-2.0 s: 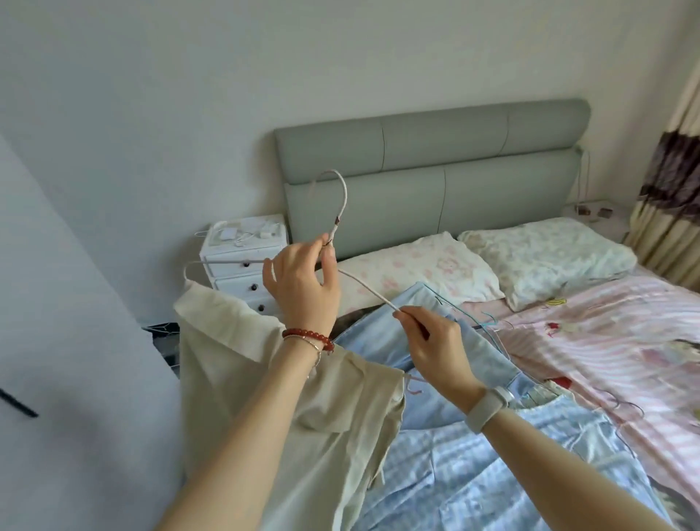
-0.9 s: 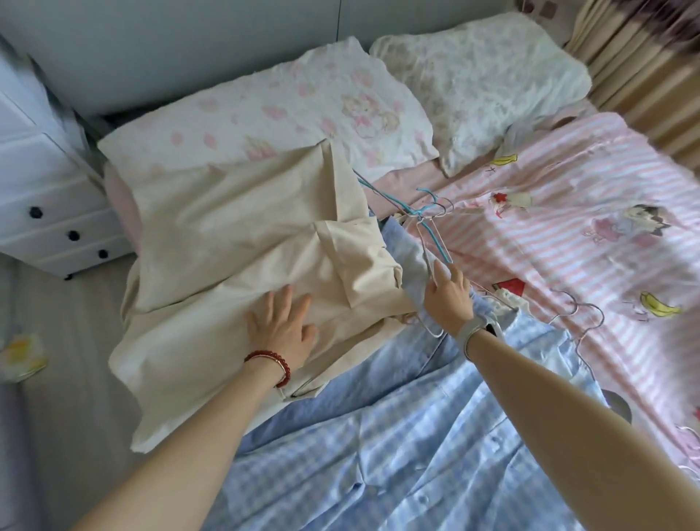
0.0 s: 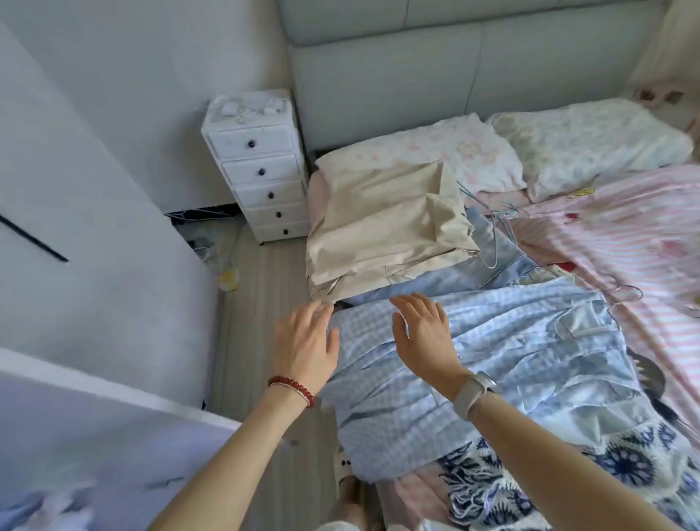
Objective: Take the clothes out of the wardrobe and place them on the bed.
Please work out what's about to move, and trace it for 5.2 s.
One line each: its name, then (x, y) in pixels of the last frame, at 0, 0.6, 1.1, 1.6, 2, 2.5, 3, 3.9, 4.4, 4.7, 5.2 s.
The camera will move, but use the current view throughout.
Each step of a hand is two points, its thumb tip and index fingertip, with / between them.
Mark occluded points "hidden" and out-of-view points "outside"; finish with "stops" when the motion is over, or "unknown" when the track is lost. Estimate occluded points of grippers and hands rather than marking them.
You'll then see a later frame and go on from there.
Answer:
cream dress with black bows on a hanger: hidden outside outside outside outside outside outside (368, 492) (327, 421) (331, 396) (489, 355)
left hand: (332, 337)/(329, 313) outside unknown
right hand: (396, 313)/(391, 297) outside unknown

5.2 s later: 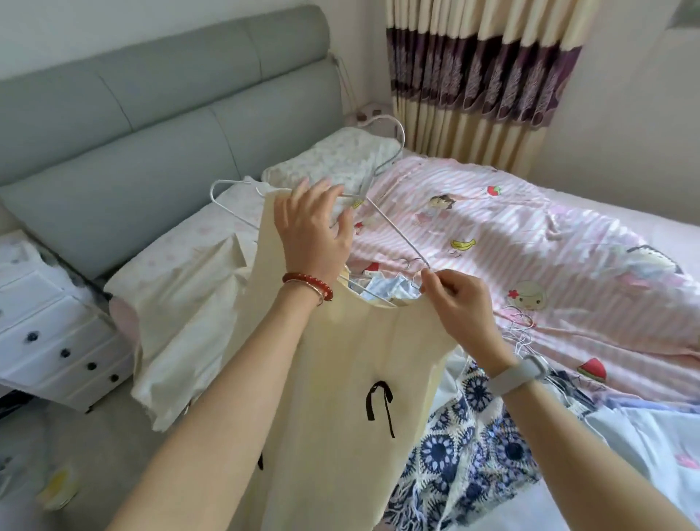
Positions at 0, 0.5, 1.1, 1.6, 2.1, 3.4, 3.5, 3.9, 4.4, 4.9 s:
cream dress with black bows on a hanger: (334, 405) (350, 397) (328, 408) stops
left hand: (346, 205)/(341, 187) (381, 369)/(372, 344) (299, 369)/(287, 342) outside unknown
right hand: (424, 270)/(428, 295) (461, 311)/(462, 319) (363, 329)/(355, 313) outside unknown

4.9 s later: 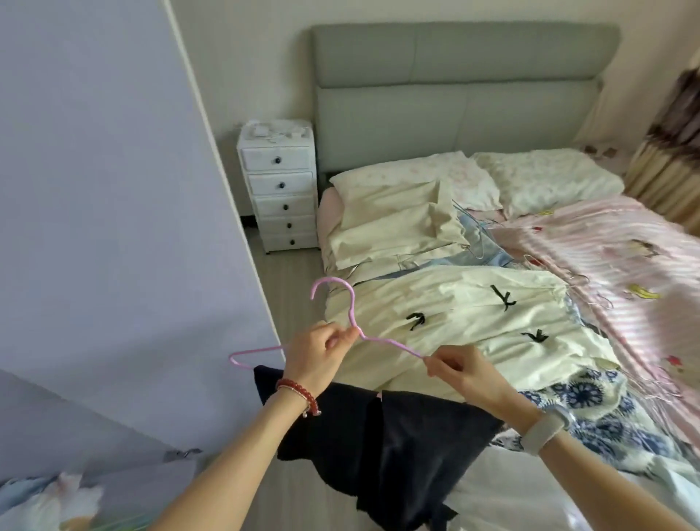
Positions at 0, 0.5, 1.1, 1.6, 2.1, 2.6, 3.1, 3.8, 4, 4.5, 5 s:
black trousers on a pink hanger: (383, 443) (402, 334) (339, 209) (409, 200) (396, 232) (401, 221) stops
left hand: (358, 323)/(347, 345) (407, 207)/(402, 226) (352, 96)/(329, 84) (423, 171)/(414, 156) (419, 246)/(412, 238) (408, 204)/(404, 194) (313, 320)/(302, 304) unknown
right hand: (423, 357)/(433, 378) (454, 261)/(447, 272) (387, 141)/(378, 151) (468, 177)/(460, 179) (478, 236)/(476, 234) (456, 200)/(459, 189) (349, 293)/(339, 283) outside outside unknown

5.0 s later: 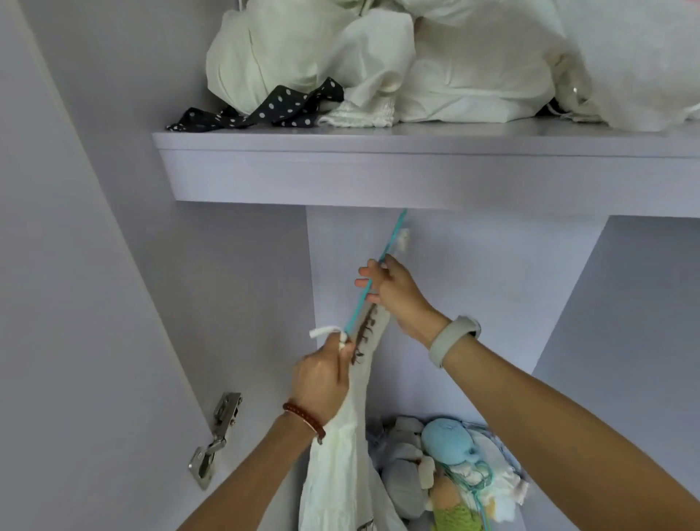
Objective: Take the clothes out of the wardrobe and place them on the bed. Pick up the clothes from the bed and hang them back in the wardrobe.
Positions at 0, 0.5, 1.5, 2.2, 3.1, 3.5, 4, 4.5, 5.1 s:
white strappy dress on a teal hanger: (341, 449) (427, 502) outside hidden hidden hidden hidden hidden hidden
left hand: (342, 338)/(340, 339) (442, 402)/(439, 373) outside unknown
right hand: (367, 263)/(362, 261) (502, 349)/(485, 348) unknown

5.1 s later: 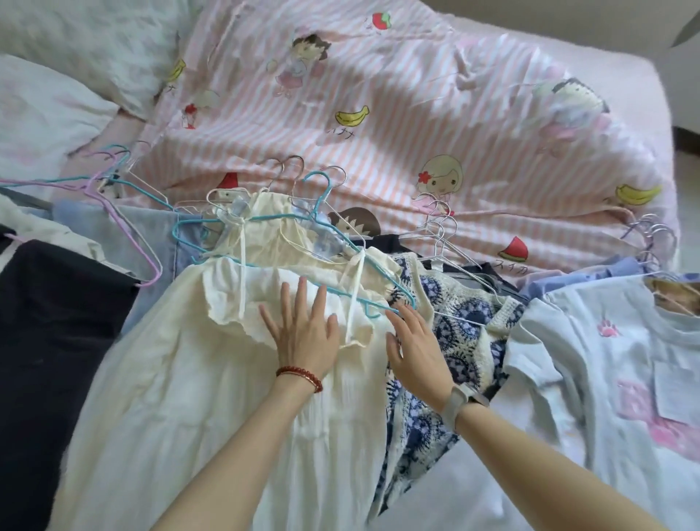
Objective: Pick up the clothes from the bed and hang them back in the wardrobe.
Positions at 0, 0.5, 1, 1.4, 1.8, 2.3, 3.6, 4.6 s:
blue and cream crochet top on a hanger: (448, 350) (448, 350) (436, 358) (456, 373) (504, 430) outside hidden hidden
left hand: (331, 313)/(323, 281) (449, 316)/(449, 283) (394, 308)/(385, 277) (440, 271)/(429, 257) (534, 344)/(503, 349) outside unknown
right hand: (387, 331)/(384, 307) (501, 321)/(511, 296) (488, 305)/(496, 321) (546, 344)/(559, 361) (600, 365)/(592, 359) (554, 383)/(536, 352) unknown

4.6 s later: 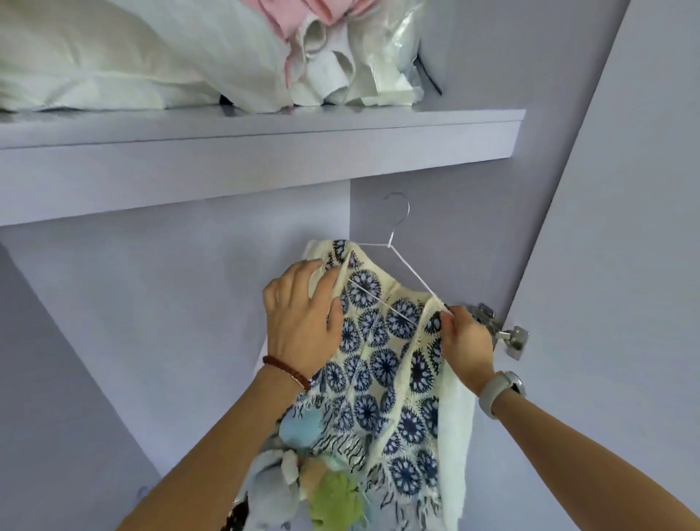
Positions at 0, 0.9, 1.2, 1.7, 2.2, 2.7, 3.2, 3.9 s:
blue and cream crochet top on a hanger: (377, 367) (394, 285) (407, 289) (421, 293) hidden hidden hidden hidden
left hand: (335, 296)/(333, 272) (355, 197)/(371, 140) (374, 238)/(388, 184) (529, 486)/(543, 436) outside unknown
right hand: (444, 311)/(445, 320) (437, 249)/(430, 242) (455, 277)/(454, 251) outside unknown

